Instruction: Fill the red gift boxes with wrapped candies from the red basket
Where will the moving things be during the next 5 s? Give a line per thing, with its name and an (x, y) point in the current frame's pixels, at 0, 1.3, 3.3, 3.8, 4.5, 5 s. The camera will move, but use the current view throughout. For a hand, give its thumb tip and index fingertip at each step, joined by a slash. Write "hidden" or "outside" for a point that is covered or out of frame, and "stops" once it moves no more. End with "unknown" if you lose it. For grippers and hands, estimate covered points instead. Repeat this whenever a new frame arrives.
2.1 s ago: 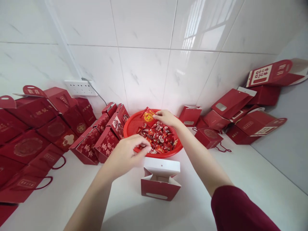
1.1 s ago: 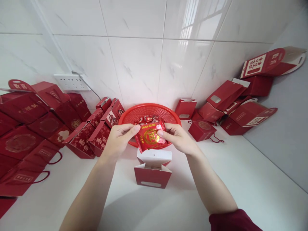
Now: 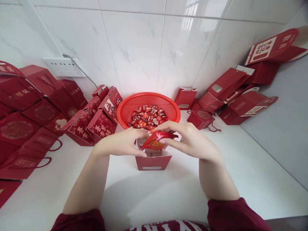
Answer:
red gift box with window: (153, 158) (158, 151) (152, 149) (153, 150) (151, 164) (156, 161)
white and red candy packet: hidden hidden hidden hidden (137, 125) (143, 116)
right hand: (163, 140)/(157, 136) (153, 161)/(149, 154) unknown

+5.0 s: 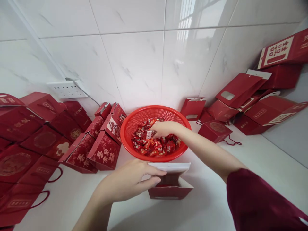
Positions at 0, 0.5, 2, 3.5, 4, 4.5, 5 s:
red gift box with window: (168, 183) (172, 196) (163, 186) (165, 186) (164, 183) (158, 164) (160, 165)
white and red candy packet: (151, 134) (187, 139) hidden hidden hidden hidden hidden
small red wrapped candy: hidden hidden hidden hidden (167, 136) (163, 136) (165, 174)
left hand: (160, 180)/(168, 176) (168, 221)/(175, 193) (159, 225)/(159, 208) (168, 215)/(170, 211) outside/(171, 202) (163, 187)/(156, 165) (167, 188)/(163, 168)
right hand: (155, 138)/(153, 138) (183, 145)/(183, 144) (193, 205)/(184, 203) (172, 150)/(175, 155) (171, 147)/(164, 132) (176, 131)/(173, 132) (178, 172)/(168, 174)

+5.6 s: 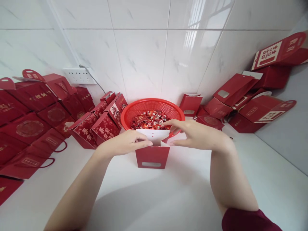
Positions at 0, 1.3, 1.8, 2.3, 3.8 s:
red gift box with window: (153, 151) (156, 161) hidden hidden (155, 155)
small red and white wrapped candy: hidden hidden hidden (157, 132) (158, 121)
right hand: (170, 141)/(163, 126) (173, 173)/(163, 159) (162, 133)/(162, 137) (161, 139)/(154, 131) (161, 126)/(157, 125)

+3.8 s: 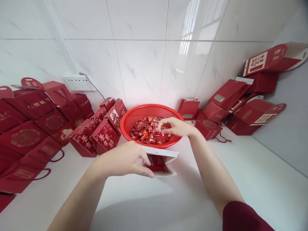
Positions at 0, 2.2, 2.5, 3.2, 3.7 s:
red gift box with window: (159, 162) (159, 155) (161, 163) (157, 158) (158, 159)
left hand: (157, 176)/(151, 172) (159, 165)/(148, 168) (156, 172)/(158, 166) (147, 151)/(149, 156) (150, 155)/(145, 157)
right hand: (163, 132)/(159, 131) (170, 146)/(163, 151) (171, 157)/(167, 145) (167, 145)/(165, 152) (160, 146)/(160, 151)

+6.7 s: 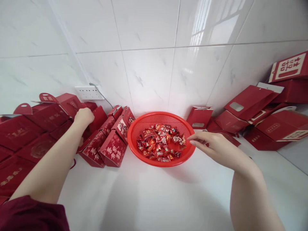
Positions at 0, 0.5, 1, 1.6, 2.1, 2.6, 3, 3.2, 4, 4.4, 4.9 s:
red gift box with window: (200, 117) (200, 117) (200, 117) (200, 117) (200, 117) (199, 114) (203, 116) (219, 108) (219, 215) outside (176, 202)
right hand: (192, 140)/(188, 144) (188, 139)/(186, 142) (191, 138)/(188, 141) (229, 171)/(223, 164) (196, 160)/(195, 150) (193, 120)/(195, 119) (194, 113)/(196, 112) (223, 114)/(222, 112) outside outside (184, 190)/(178, 187)

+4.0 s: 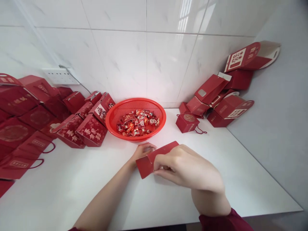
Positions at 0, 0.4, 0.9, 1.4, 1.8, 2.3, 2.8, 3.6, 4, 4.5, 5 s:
red gift box with window: (155, 160) (152, 171) (134, 161) (125, 163) (129, 160) (131, 164) (125, 154) (126, 151) stops
right hand: (157, 169)/(159, 173) (152, 173)/(154, 181) (139, 152)/(136, 150) (131, 149)/(128, 150) (134, 157)/(128, 152) (130, 157)/(133, 162) (131, 123)/(136, 130) (123, 111)/(126, 113) (130, 113)/(133, 115) (124, 122)/(121, 122) (120, 126)/(118, 122)

